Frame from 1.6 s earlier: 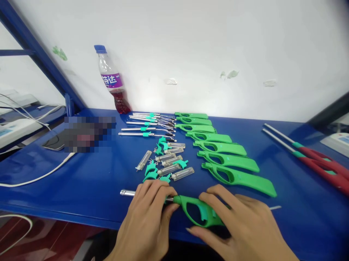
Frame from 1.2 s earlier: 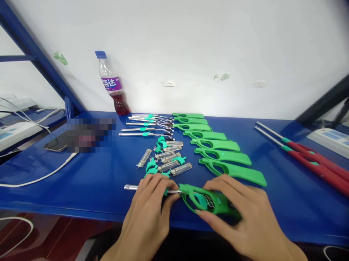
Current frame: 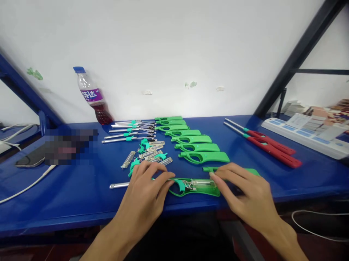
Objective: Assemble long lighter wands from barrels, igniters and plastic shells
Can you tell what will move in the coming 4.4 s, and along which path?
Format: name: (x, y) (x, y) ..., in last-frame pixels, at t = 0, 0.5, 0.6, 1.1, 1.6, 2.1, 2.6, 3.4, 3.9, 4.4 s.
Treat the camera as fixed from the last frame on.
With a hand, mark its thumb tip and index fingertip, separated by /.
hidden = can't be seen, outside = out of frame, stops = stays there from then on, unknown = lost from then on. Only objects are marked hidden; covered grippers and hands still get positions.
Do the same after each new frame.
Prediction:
metal barrel with teal collar: (127, 185) (129, 180) (129, 180) (129, 180) (143, 183) (143, 185) (143, 188) (143, 187) (143, 187) (158, 185)
teal plastic trigger: (181, 186) (182, 184) (181, 184) (171, 171) stops
left hand: (168, 177)/(174, 176) (172, 176)/(174, 182) (171, 175)/(173, 181) (162, 167)/(168, 166) (177, 182)/(190, 182) (180, 182)/(188, 184) (178, 181)/(185, 186) (186, 185)/(193, 182) (181, 184)/(191, 183) (155, 167)/(166, 169)
right hand: (215, 175)/(215, 180) (204, 178)/(205, 180) (204, 178)/(205, 180) (204, 185)/(198, 181) (203, 184)/(197, 182) (206, 181)/(201, 176) (211, 179)/(204, 174) (209, 186)/(203, 180) (209, 185)/(202, 180) (210, 181)/(203, 176)

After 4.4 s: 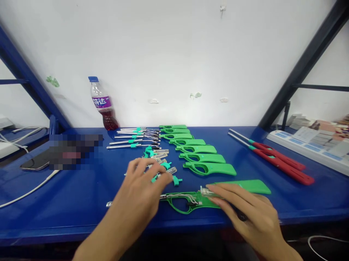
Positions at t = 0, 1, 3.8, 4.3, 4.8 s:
metal barrel with teal collar: (162, 197) (150, 198) (122, 150) stops
clear fuel cartridge: (209, 191) (193, 182) stops
left hand: (161, 177)/(171, 180) (150, 201)/(162, 194) (128, 152)/(128, 150) (169, 204)/(184, 197) unknown
right hand: (218, 196)/(210, 191) (213, 207)/(205, 201) unknown

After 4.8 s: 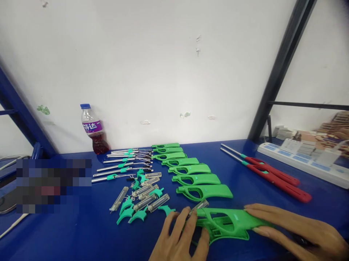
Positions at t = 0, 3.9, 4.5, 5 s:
green shell top half: (236, 220) (228, 170) stops
red long lighter: (267, 176) hidden hidden (158, 243)
small purple-handled screwdriver: hidden (288, 184) (221, 231) (224, 232)
right hand: (260, 232)/(247, 213) (254, 169)/(251, 169) (252, 191)/(261, 236) (257, 193)/(263, 232)

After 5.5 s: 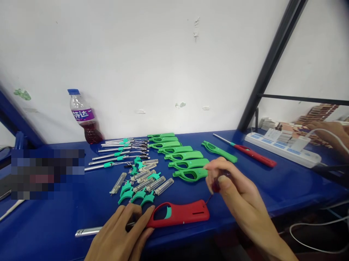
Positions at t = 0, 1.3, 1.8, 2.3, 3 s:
right hand: (218, 174)/(205, 171) (225, 183)/(217, 170) (225, 181)/(221, 167) (212, 183)/(217, 170) (215, 185)/(219, 172)

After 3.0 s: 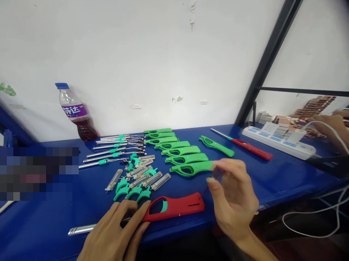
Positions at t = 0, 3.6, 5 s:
small purple-handled screwdriver: (215, 176) (214, 173) (204, 185)
right hand: (211, 179)/(214, 166) (222, 176)/(220, 161) (198, 187)/(200, 193)

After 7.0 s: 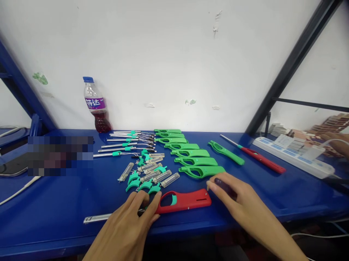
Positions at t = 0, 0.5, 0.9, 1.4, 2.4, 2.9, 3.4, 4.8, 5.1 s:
small purple-handled screwdriver: (222, 186) (210, 193) (219, 197) (218, 190) (217, 190) (218, 192) (216, 189) (210, 191) (207, 191)
left hand: (151, 214)/(164, 193) (147, 215)/(162, 195) (145, 214)/(161, 194) (148, 215)/(162, 195) (141, 210)/(164, 198) (142, 212)/(164, 200) (143, 211)/(163, 198) (146, 211)/(162, 197) (147, 210)/(163, 197)
right hand: (209, 182)/(209, 189) (202, 188)/(203, 196) (213, 194)/(211, 196) (206, 188)/(205, 193) (205, 188)/(207, 196) (205, 189)/(207, 197) (204, 187)/(205, 193) (202, 187)/(202, 193) (203, 191)/(202, 192)

